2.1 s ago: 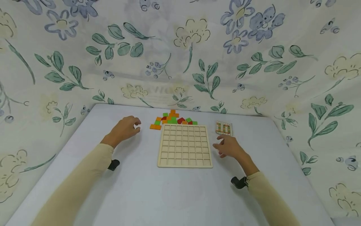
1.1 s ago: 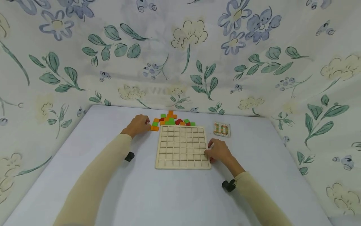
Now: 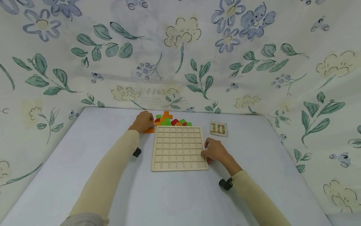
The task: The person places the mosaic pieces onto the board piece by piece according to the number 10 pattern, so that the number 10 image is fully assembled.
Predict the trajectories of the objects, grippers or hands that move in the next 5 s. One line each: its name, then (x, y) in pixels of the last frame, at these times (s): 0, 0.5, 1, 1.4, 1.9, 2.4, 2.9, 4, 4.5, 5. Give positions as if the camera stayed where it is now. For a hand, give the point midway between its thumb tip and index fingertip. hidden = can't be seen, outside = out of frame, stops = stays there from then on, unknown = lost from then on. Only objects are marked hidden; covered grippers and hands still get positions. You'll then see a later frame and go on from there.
orange square tile: hidden (161, 120) (184, 132) (185, 133) stops
red quarter-circle tile: (174, 122) (174, 122) (174, 122) (174, 122) (174, 122) hidden hidden (176, 121) (191, 129) (194, 134)
left hand: (145, 123) (155, 122) (176, 134) (177, 135) (178, 135) (167, 121) (165, 123) (168, 120) (183, 129) (186, 133)

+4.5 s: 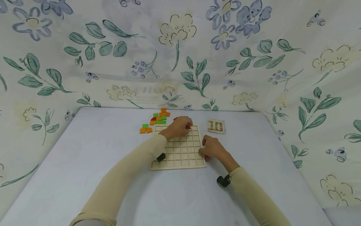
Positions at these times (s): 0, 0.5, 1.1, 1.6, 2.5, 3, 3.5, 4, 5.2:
green square tile: (163, 122) (163, 122) (163, 122) (163, 122) (160, 122) (161, 121) (161, 120) (161, 120) (188, 136)
left hand: (181, 127) (183, 132) (184, 133) (176, 123) (152, 121) (155, 122) (155, 121) (154, 120) (182, 137)

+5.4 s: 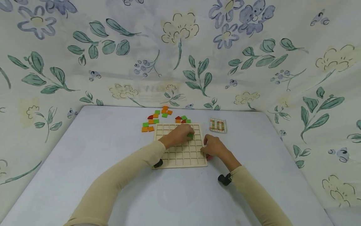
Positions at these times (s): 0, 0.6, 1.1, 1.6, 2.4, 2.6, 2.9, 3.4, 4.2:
orange square tile: (156, 116) (156, 116) (156, 116) (156, 116) (156, 116) (156, 116) (156, 115) (157, 116) (190, 137)
left hand: (184, 137) (184, 138) (181, 134) (151, 119) (148, 118) (148, 117) (149, 117) (151, 119) (182, 140)

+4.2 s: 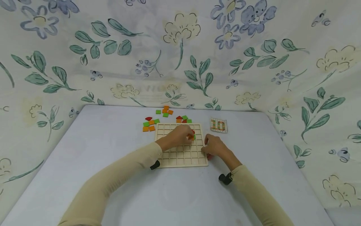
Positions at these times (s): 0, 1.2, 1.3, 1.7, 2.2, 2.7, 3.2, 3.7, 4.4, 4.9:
green square tile: (157, 121) (157, 121) (157, 121) (157, 121) (157, 120) (156, 119) (171, 124) (191, 144) (193, 148) (194, 148)
left hand: (183, 140) (186, 143) (185, 140) (162, 122) (150, 122) (150, 121) (165, 124) (185, 144) (186, 150) (181, 143)

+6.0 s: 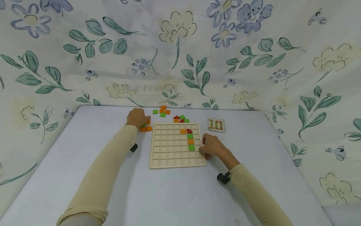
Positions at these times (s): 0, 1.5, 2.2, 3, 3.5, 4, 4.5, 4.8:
red quarter-circle tile: hidden (158, 122) (191, 151) stops
left hand: (138, 119) (152, 123) (185, 153) (187, 155) (185, 154) (186, 150) (170, 120) (168, 121)

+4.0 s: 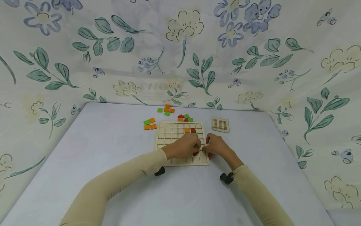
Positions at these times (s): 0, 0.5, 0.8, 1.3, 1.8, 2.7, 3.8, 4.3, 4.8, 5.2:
orange square tile: (180, 119) (180, 119) (180, 119) (181, 119) (181, 119) (181, 119) (176, 118) (184, 137) (188, 151) (189, 153)
left hand: (190, 149) (174, 119) (173, 119) (173, 119) (172, 118) (173, 118) (169, 119) (177, 138) (182, 152) (182, 154)

